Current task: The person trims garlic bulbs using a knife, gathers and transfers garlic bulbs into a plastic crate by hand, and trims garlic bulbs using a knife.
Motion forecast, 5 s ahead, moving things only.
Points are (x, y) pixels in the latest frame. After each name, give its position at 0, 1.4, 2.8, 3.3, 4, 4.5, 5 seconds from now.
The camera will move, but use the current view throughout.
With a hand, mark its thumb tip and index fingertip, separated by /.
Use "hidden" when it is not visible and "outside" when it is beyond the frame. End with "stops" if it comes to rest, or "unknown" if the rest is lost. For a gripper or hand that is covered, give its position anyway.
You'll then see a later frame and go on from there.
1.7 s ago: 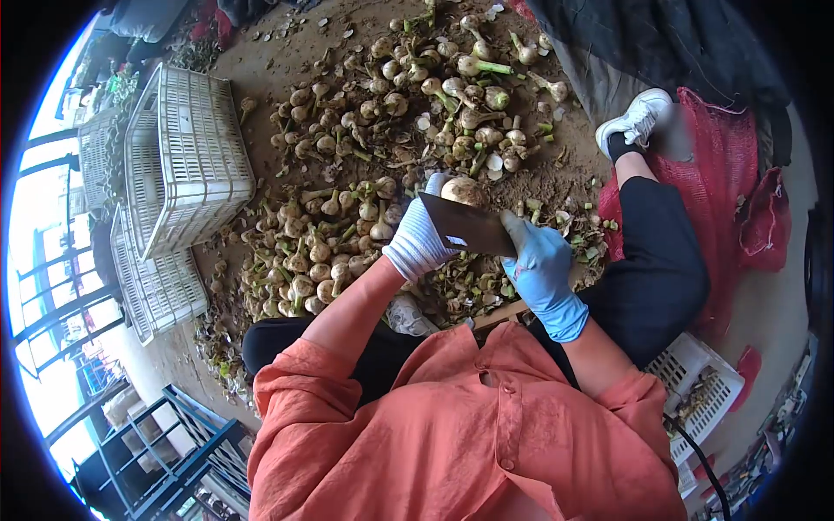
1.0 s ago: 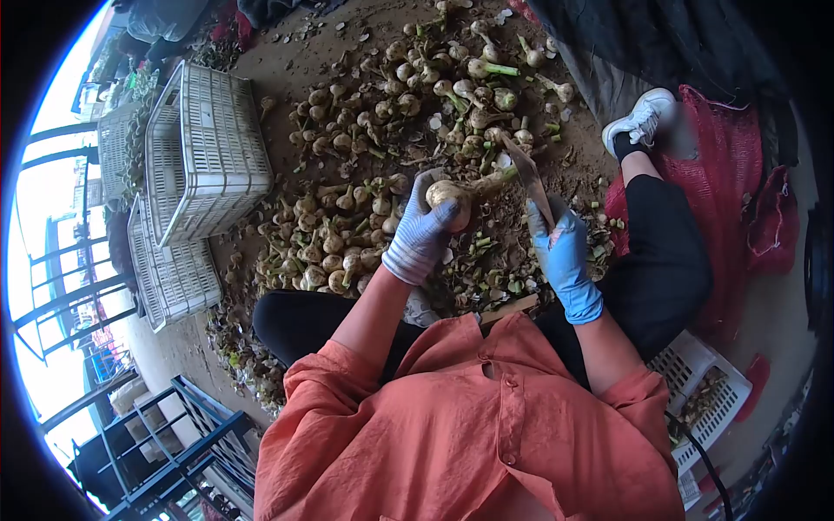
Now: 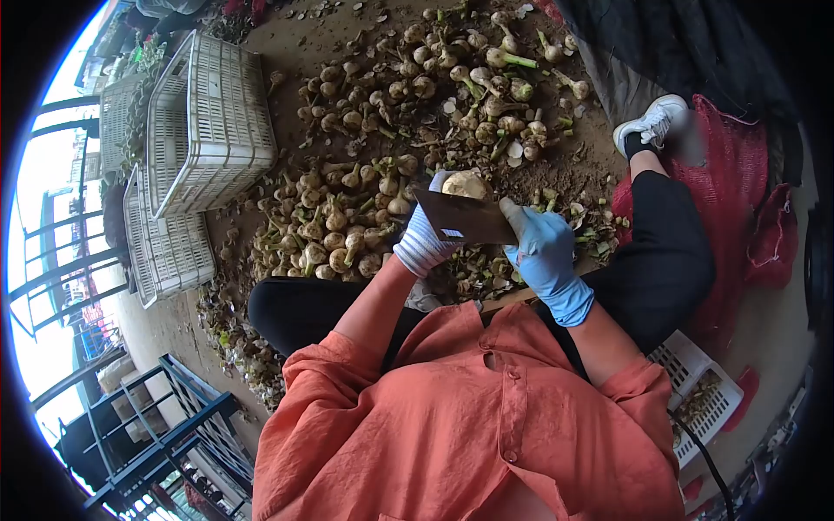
broad-bladed knife: (472, 220) (495, 164) (555, 171) (533, 204) (506, 177) (499, 181) (517, 162)
garlic bulb: hidden (316, 136) (469, 184) (447, 206) hidden hidden hidden
garlic bulb: hidden hidden hidden hidden (318, 111) (318, 111) (447, 109)
left hand: (486, 234)/(463, 178) (313, 158)/(307, 136) (486, 222)/(462, 156) (434, 190)/(446, 168) (315, 160)/(304, 148) (328, 122)/(315, 134) (460, 132)/(452, 110)
right hand: (510, 243)/(505, 203) (488, 180)/(496, 180) (555, 191)/(559, 194) (541, 216)/(547, 218) (506, 190)/(516, 195) (495, 195)/(504, 196) (513, 179)/(517, 182)

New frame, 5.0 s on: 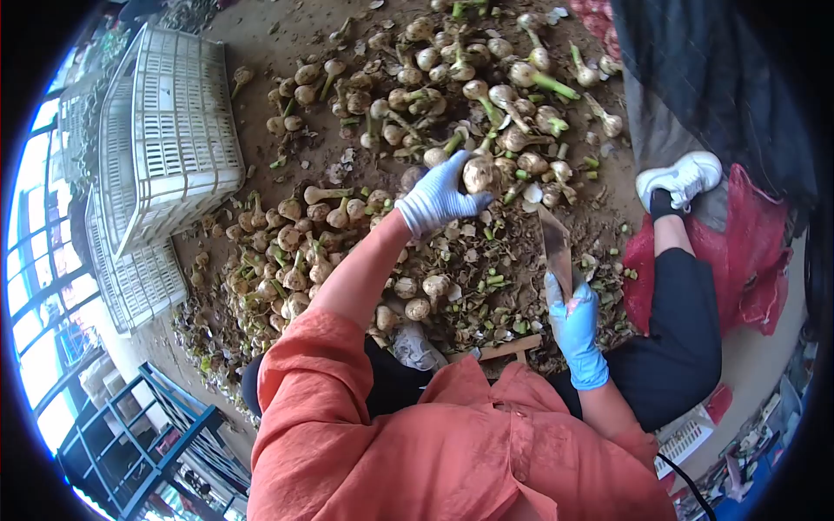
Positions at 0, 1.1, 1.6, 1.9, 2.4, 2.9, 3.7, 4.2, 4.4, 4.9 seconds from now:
broad-bladed knife: (556, 253) (594, 307) (583, 276) (571, 267) (573, 288) (593, 317) (605, 270) (572, 260) (565, 257) (597, 310)
garlic bulb: (481, 175) (550, 370) hidden hidden hidden hidden hidden hidden hidden hidden
left hand: (489, 200)/(477, 160) (556, 357)/(539, 307) (454, 209)/(422, 180) (479, 166)/(452, 148) (563, 342)/(552, 292) (555, 352)/(542, 305) (398, 331)/(367, 272) (408, 84)/(383, 90) (423, 105)/(396, 96) (560, 274)/(534, 223)
right hand: (550, 279)/(552, 275) (594, 334)/(595, 325) (586, 302)/(589, 298) (576, 290)/(578, 287) (579, 307)/(583, 304) (590, 340)/(595, 332) (603, 300)/(604, 300) (567, 284)/(569, 275) (562, 282)/(563, 276) (588, 304)/(591, 295)

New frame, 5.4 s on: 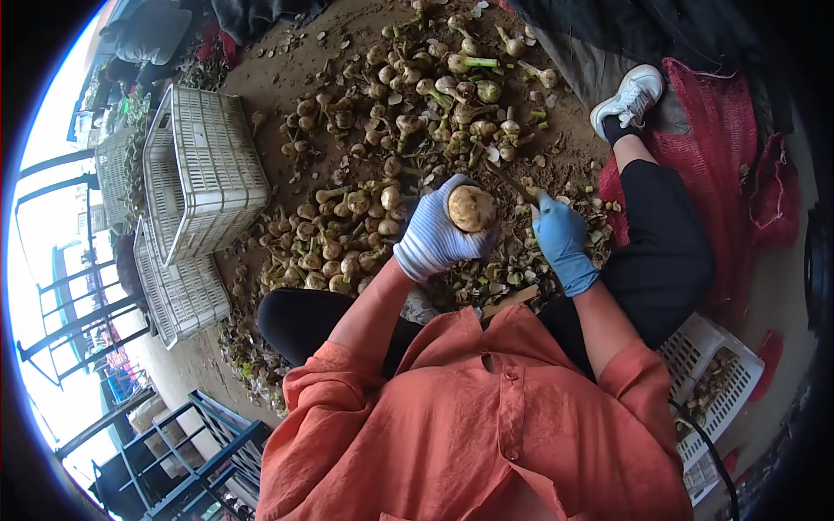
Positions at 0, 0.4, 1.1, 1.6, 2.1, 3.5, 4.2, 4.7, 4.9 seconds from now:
broad-bladed knife: (513, 184) (512, 178) (500, 181) (506, 166) (481, 217) (537, 168) (527, 162) (530, 181) (521, 175)
garlic bulb: (470, 208) (445, 196) hidden hidden hidden hidden hidden hidden hidden
garlic bulb: (407, 125) (407, 125) (407, 125) (441, 131) (464, 188) hidden hidden hidden hidden
garlic bulb: hidden hidden hidden hidden hidden hidden (465, 122) (458, 192) (479, 199)
left hand: (493, 230)/(476, 191) (461, 196)/(448, 169) (409, 131)/(386, 132) (440, 126)/(441, 123) (482, 236)/(477, 192) (380, 205)/(368, 190) (475, 128)/(464, 114) (472, 201)/(465, 165) (492, 221)/(478, 175)
right hand: (528, 209)/(529, 195) (518, 200)/(523, 200) (510, 198)/(516, 201) (509, 188)/(512, 188) (513, 229)/(506, 201) (537, 199)/(545, 198) (529, 182)/(533, 188) (534, 210)/(542, 206) (524, 202)/(531, 199)

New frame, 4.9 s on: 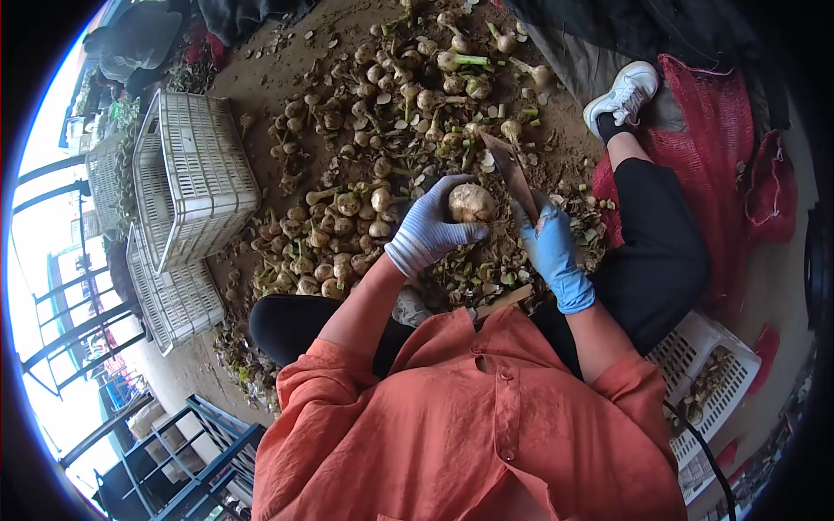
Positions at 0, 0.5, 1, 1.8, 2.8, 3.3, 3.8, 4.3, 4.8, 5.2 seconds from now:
broad-bladed knife: (513, 177) (455, 235) (453, 242) (444, 237) (535, 159) (505, 166) (488, 179) (473, 238) (420, 311) (496, 197)
garlic bulb: (470, 204) (442, 203) (438, 217) (425, 216) hidden hidden hidden hidden hidden hidden
garlic bulb: hidden hidden hidden hidden hidden (457, 163) (467, 237) (424, 283) (411, 276) (292, 270)
left hand: (484, 227)/(469, 179) (466, 242)/(453, 194) (464, 254)/(454, 228) (454, 261)/(436, 224) (432, 108)/(432, 89) (461, 174)/(449, 169) (477, 252)/(444, 199) (449, 310)/(425, 265) (438, 317)/(416, 265) (321, 286)/(280, 267)
right hand: (517, 205)/(524, 201) (488, 251)/(486, 216) (497, 226)/(493, 218) (480, 236)/(468, 220) (524, 187)/(530, 181) (510, 188)/(517, 188) (484, 217)/(498, 215) (479, 264)/(479, 248) (466, 310)/(449, 297) (511, 221)/(523, 210)

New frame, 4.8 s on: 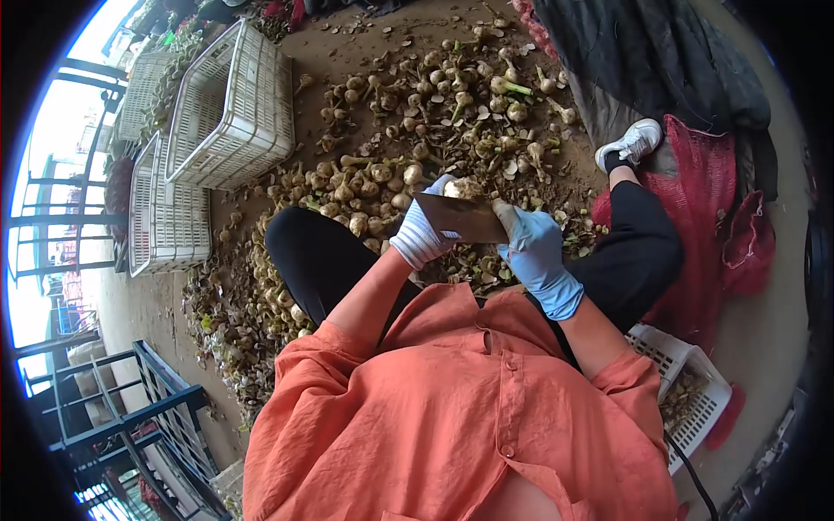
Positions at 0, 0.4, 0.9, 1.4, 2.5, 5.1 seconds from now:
broad-bladed knife: (465, 219) (533, 163) (524, 159) (554, 159) (568, 43) hidden
garlic bulb: (463, 191) (360, 160) hidden hidden hidden hidden
left hand: (478, 229)/(466, 187) (382, 179)/(347, 157) (296, 281)/(287, 190) outside (272, 316)/(251, 169) unknown
right hand: (501, 230)/(497, 204) (542, 181)/(550, 178) (520, 168)/(528, 161) (560, 195)/(567, 177) (564, 78)/(578, 61) unknown

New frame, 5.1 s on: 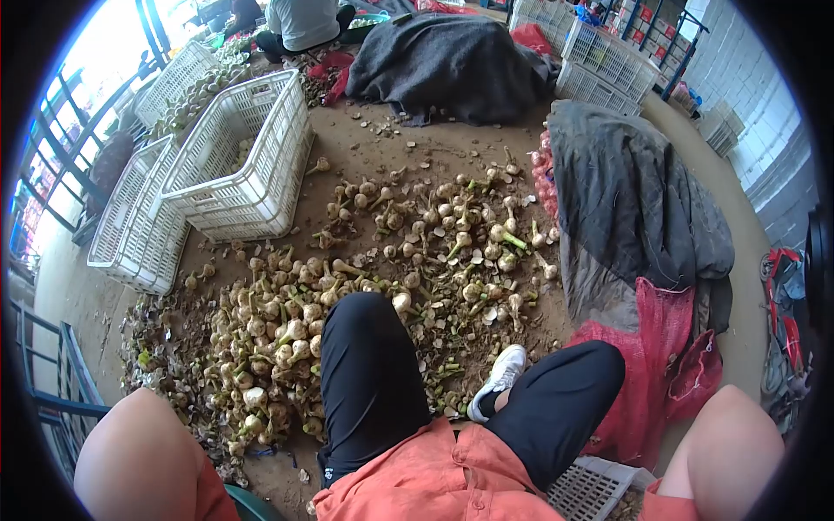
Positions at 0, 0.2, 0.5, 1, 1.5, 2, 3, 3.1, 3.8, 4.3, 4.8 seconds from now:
broad-bladed knife: hidden hidden (695, 219) (563, 326) hidden hidden hidden hidden hidden hidden hidden
garlic bulb with stem: hidden hidden hidden hidden (416, 269) (399, 279) hidden hidden hidden hidden hidden
garlic bulb with stem: hidden hidden hidden hidden hidden hidden (374, 251) (395, 246) hidden hidden hidden
handful of garlic bulbs: hidden hidden hidden hidden hidden hidden hidden hidden (398, 167) (378, 166) (346, 201)

